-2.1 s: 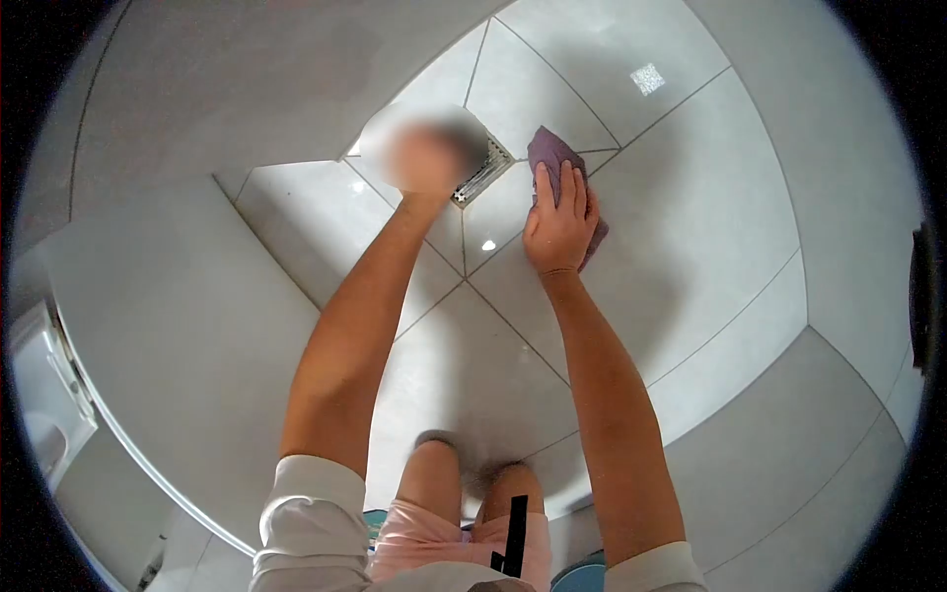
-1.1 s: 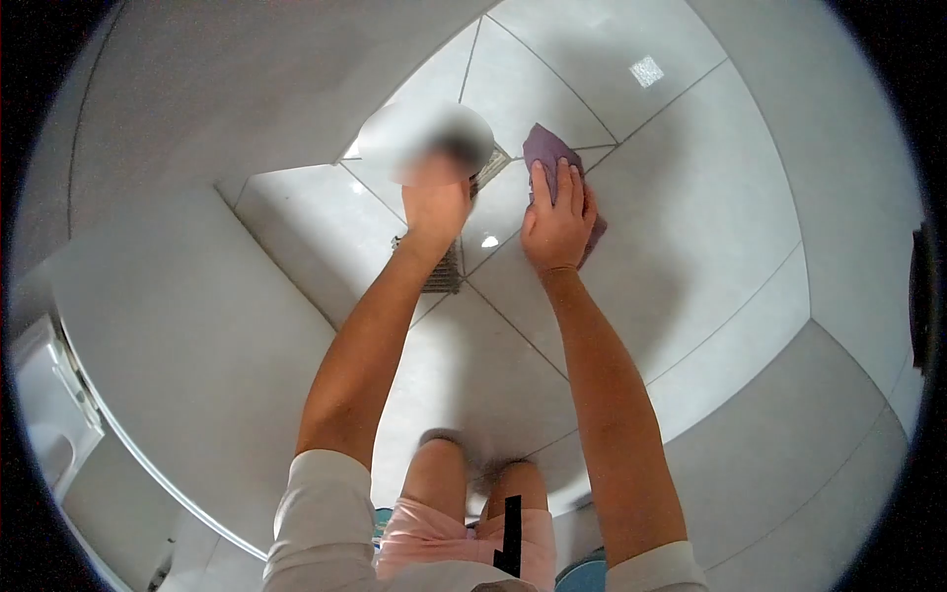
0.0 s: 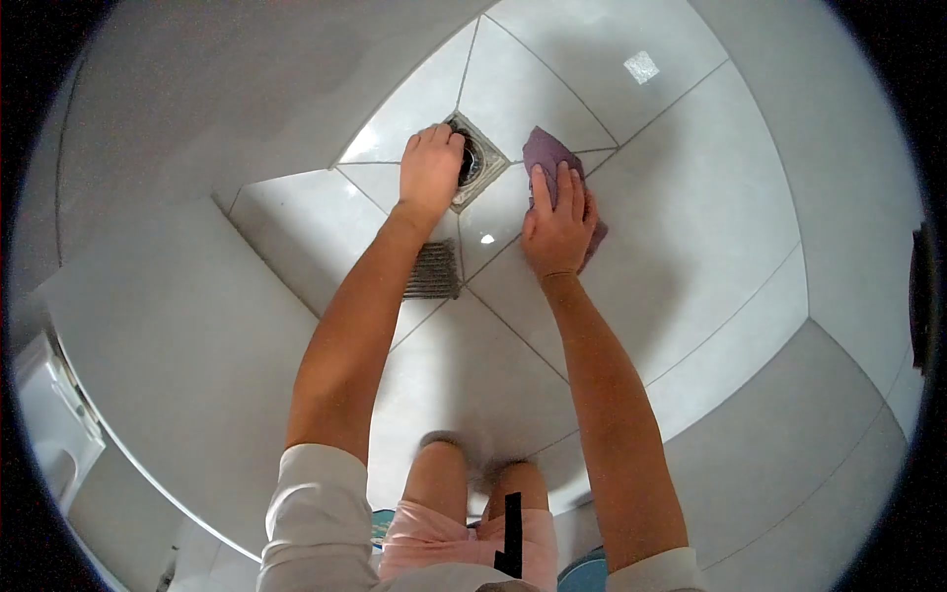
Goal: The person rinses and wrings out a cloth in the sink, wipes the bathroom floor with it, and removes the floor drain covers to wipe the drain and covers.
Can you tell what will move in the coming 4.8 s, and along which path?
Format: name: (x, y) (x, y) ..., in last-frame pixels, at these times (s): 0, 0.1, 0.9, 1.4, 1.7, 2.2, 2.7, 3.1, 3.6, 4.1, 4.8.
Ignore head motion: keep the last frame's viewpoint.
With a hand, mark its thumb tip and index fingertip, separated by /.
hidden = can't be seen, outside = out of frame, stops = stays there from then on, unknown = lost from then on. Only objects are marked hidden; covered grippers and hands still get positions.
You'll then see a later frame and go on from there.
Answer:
purple cloth: (559, 182) (561, 181) (560, 183) (560, 184) (560, 184) (556, 182) (551, 181) (494, 195) (488, 216) (473, 211) (502, 245)
black drain trap insert: (462, 160) (463, 160) (464, 159) (457, 157) (460, 139) (349, 240) stops
left hand: (458, 160)/(458, 146) (458, 154)/(457, 143) (458, 149)/(460, 142) (449, 181)/(453, 173) (467, 152)/(446, 157) (360, 280)/(343, 270) (413, 271)/(374, 256) stops

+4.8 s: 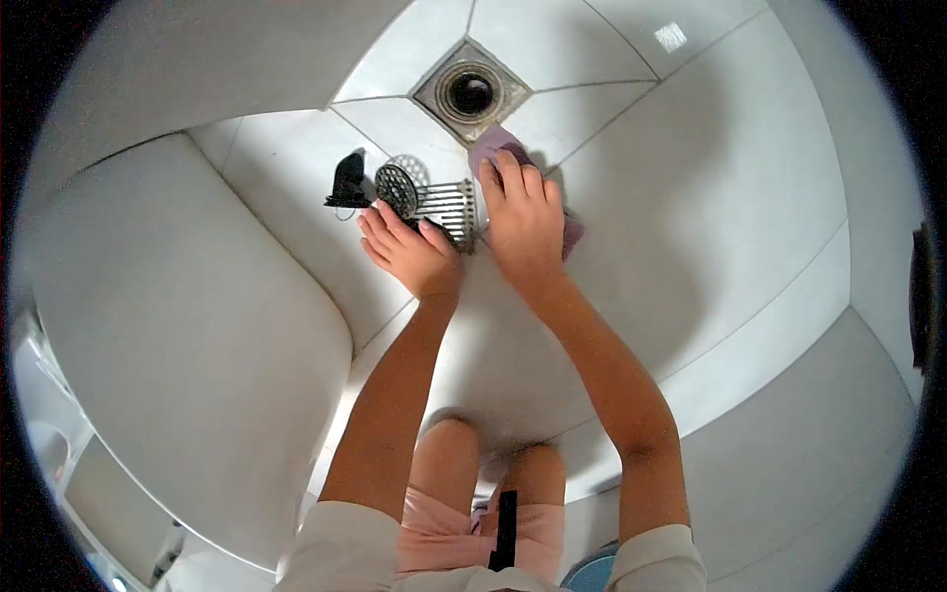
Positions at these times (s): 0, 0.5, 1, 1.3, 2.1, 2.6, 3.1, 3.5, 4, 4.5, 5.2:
purple cloth: (522, 185) (474, 152) (571, 101) (510, 148) (524, 129) (525, 81) (495, 87) (537, 114) (493, 99) (507, 111) (524, 181)
right hand: (491, 196)/(492, 162) (444, 144)/(446, 120) (521, 111)/(517, 90) (466, 152)/(470, 136) (476, 142)/(469, 131) (517, 90)/(499, 57) (456, 99)/(441, 78) (506, 116)/(514, 99) (473, 95)/(473, 74) (481, 114)/(474, 90) (494, 190)/(482, 156)

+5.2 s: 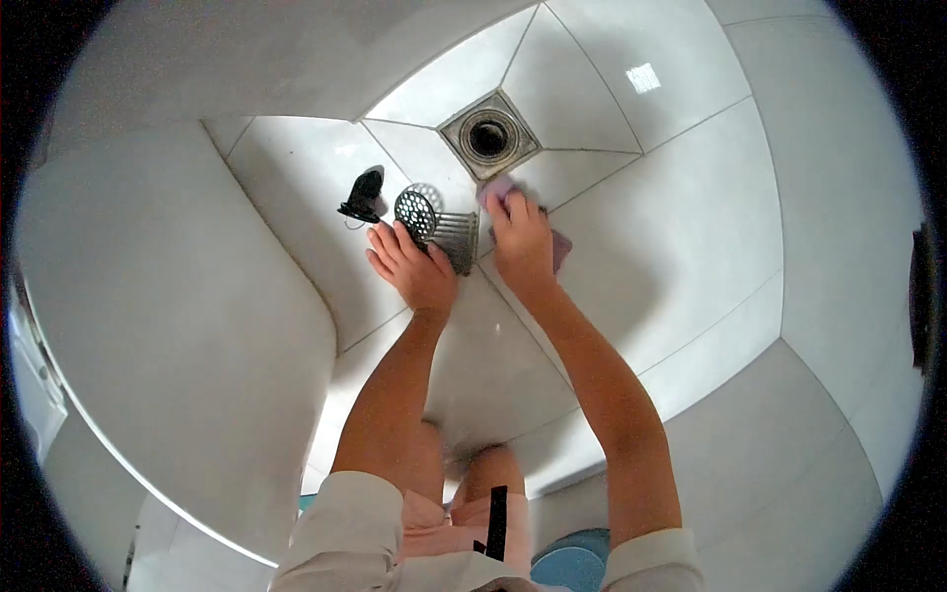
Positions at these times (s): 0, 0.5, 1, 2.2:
purple cloth: (524, 222) (551, 305) (471, 314) (529, 488)
square slotted metal drain grate: (450, 241) (450, 241) (452, 247) (529, 449)
round perforated metal strainer: (414, 213) (414, 213) (414, 213) (462, 438)
black drain trap insert: (361, 197) (361, 197) (361, 197) (471, 453)
left hand: (430, 245)/(395, 222) (432, 244)/(398, 226) (442, 232)/(376, 199) (489, 461)/(463, 449)
right hand: (497, 226)/(493, 195) (529, 305)/(531, 277) (451, 280)/(479, 261) (551, 476)/(550, 455)

